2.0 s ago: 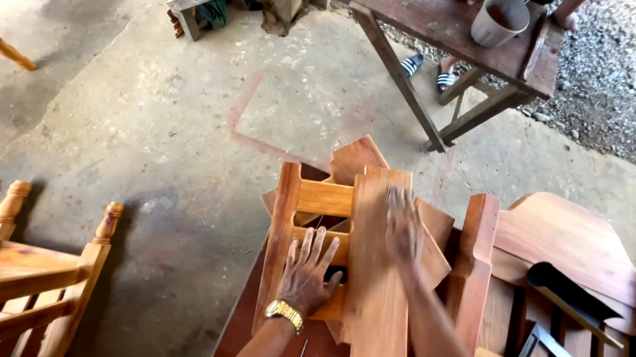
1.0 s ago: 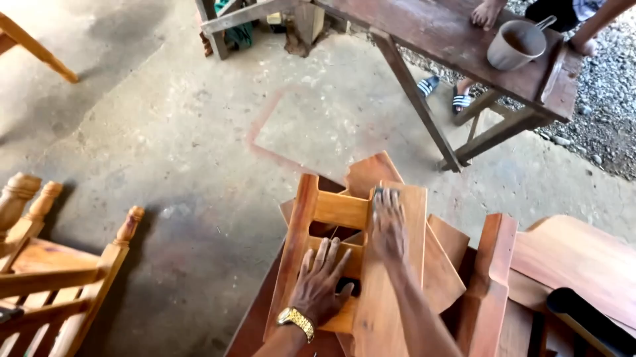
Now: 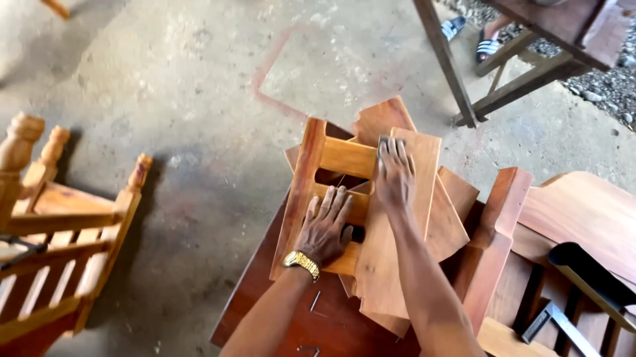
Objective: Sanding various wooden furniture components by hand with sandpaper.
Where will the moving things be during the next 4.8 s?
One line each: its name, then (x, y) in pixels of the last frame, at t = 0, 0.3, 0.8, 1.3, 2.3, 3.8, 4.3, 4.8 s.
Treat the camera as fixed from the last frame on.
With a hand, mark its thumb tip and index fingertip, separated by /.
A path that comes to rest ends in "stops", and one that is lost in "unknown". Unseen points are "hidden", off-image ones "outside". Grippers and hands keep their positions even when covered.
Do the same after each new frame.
slatted wooden panel with wide top rail: (363, 210) (363, 210) (363, 210) (363, 210) (393, 206) (399, 224) (421, 252) (414, 254)
folded dark gray sandpaper: (391, 146) (380, 238) (414, 269) (423, 196) (423, 243) (444, 308) (421, 267) (446, 287)
left hand: (350, 228)/(348, 194) (345, 219)/(343, 189) (352, 225)/(349, 196) (346, 228)/(343, 198) (317, 208)/(296, 193) (363, 296)/(334, 277) (371, 269)/(359, 213) (361, 273)/(346, 244)
right hand: (380, 160)/(382, 143) (368, 264)/(373, 238) (405, 287)/(407, 266) (414, 210)/(418, 192) (420, 265)/(418, 246) (441, 325)/(447, 309) (403, 281)/(409, 266) (441, 296)/(452, 282)

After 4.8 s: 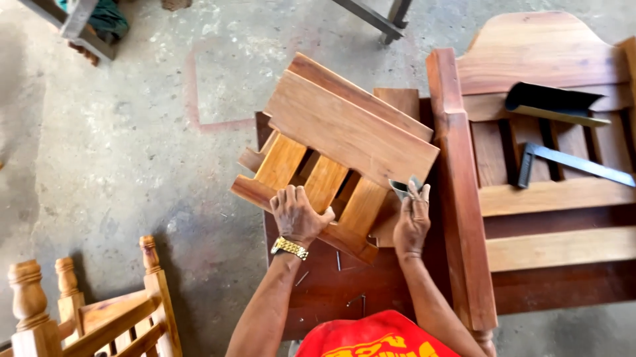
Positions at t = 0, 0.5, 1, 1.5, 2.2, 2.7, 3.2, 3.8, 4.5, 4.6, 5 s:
slatted wooden panel with wide top rail: (340, 162) (349, 128) (335, 154) (338, 142) stops
folded dark gray sandpaper: (405, 188) (395, 160) (388, 204) (385, 159) (390, 164) (390, 160) (395, 180) (364, 167) (376, 196) (379, 164) (336, 187)
left hand: (327, 208)/(303, 190) (278, 130)/(253, 122) (287, 200)/(263, 191) (351, 169)/(333, 137) (348, 171)/(332, 138) (346, 170)/(328, 139) (310, 154)/(282, 122) (303, 169)/(281, 125) (303, 171)/(280, 134) (303, 171)/(279, 136) (300, 166)/(277, 138)
right hand: (405, 198)/(409, 182) (386, 176)/(388, 162) (380, 213)/(379, 198) (375, 177)/(372, 162) (385, 180)/(379, 161) (381, 172)/(380, 158) (386, 193)/(383, 178) (353, 183)/(352, 167) (367, 205)/(364, 190) (372, 177)/(370, 161) (333, 201)/(326, 189)

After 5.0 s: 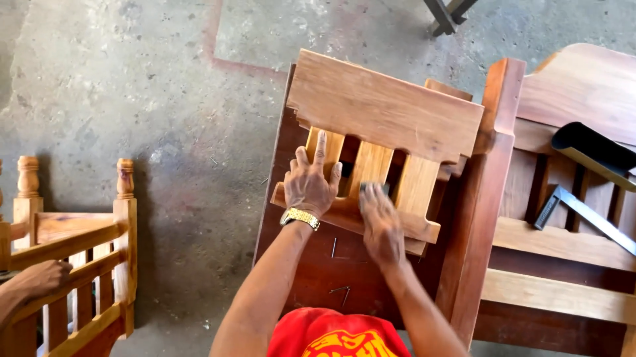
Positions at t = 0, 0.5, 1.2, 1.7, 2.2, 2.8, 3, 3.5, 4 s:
folded dark gray sandpaper: (373, 190) (379, 143) (376, 132) (381, 183) (392, 225) (396, 257) (403, 261) (408, 260) (406, 256)
left hand: (337, 162)/(317, 128) (336, 165)/(316, 134) (334, 155)/(320, 131) (336, 160)/(323, 135) (372, 228)/(380, 199) (392, 257)/(393, 262) (379, 260)/(397, 269) (396, 272)/(396, 247) (392, 259)/(391, 236)
right hand: (367, 205)/(362, 191) (378, 172)/(367, 153) (380, 168)/(361, 144) (378, 198)/(370, 182) (398, 207)/(393, 195) (405, 246)/(407, 245) (413, 244)/(410, 243) (399, 273)/(399, 239) (403, 279)/(399, 246)

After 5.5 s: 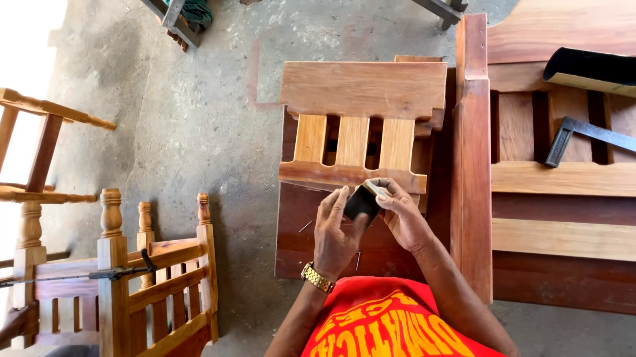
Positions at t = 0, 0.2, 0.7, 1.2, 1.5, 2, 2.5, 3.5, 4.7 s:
slatted wooden panel with wide top rail: (358, 123) (358, 123) (358, 123) (358, 123) (358, 123) (358, 123) (358, 123) (366, 109) (355, 125)
folded dark gray sandpaper: (364, 201) (365, 202) (365, 203) (357, 202) (347, 199) (351, 211) (357, 221) (312, 130) (304, 157)
left hand: (357, 209)/(347, 186) (375, 218)/(348, 184) (364, 222)/(349, 195) (359, 216)/(340, 191) (355, 213)/(336, 188) (348, 210)/(346, 199) (347, 231)/(356, 208) (312, 144)/(319, 125) (310, 169)/(311, 151)
right hand: (381, 196)/(373, 182) (371, 206)/(368, 181) (369, 206)/(371, 183) (355, 218)/(362, 187) (364, 208)/(353, 197) (366, 197)/(356, 193) (362, 225)/(353, 217) (381, 154)/(399, 135) (379, 140)/(406, 104)

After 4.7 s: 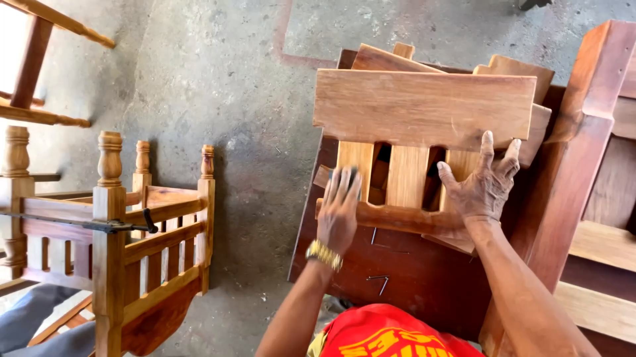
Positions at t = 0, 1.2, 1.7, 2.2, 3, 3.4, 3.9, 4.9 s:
folded dark gray sandpaper: (347, 178) (359, 201) (357, 171) (350, 163) (361, 186) (363, 198) (367, 159) (328, 193)
left hand: (352, 192)/(357, 172) (362, 215)/(370, 193) (364, 184)/(372, 164) (358, 178)/(360, 156) (365, 204)/(373, 180) (370, 215)/(374, 195) (368, 180)/(379, 155) (341, 208)/(340, 187)
right hand: (441, 169)/(489, 132) (442, 169)/(489, 134) (443, 168)/(490, 133) (444, 171)/(490, 137) (441, 165)/(487, 129) (442, 164)/(487, 129) (444, 171)/(488, 137) (443, 147)/(490, 111)

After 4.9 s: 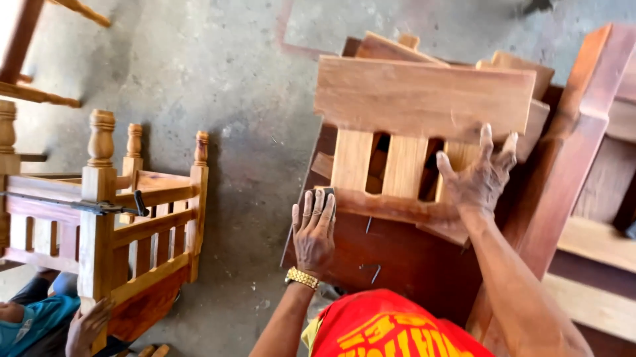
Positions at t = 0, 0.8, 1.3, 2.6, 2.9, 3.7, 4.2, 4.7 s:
slatted wooden panel with wide top rail: (412, 139) (390, 180) (390, 176) (391, 164) (373, 170) (432, 188) (402, 159) (397, 149)
folded dark gray sandpaper: (322, 198) (367, 236) (398, 242) (374, 228) (379, 237) (407, 258) (410, 239) (412, 240)
left hand: (334, 214)/(334, 192) (364, 245)/(369, 233) (391, 255)/(395, 248) (348, 170)/(332, 119) (335, 180)/(319, 135) (370, 187)/(361, 148) (356, 173)/(342, 123) (354, 164)/(337, 116)
right hand: (438, 156)/(486, 123) (447, 207)/(489, 187) (403, 259)/(405, 237) (380, 241)/(366, 216) (371, 257)/(366, 237) (383, 256)/(370, 231) (406, 266)/(401, 242) (406, 265)/(399, 241)

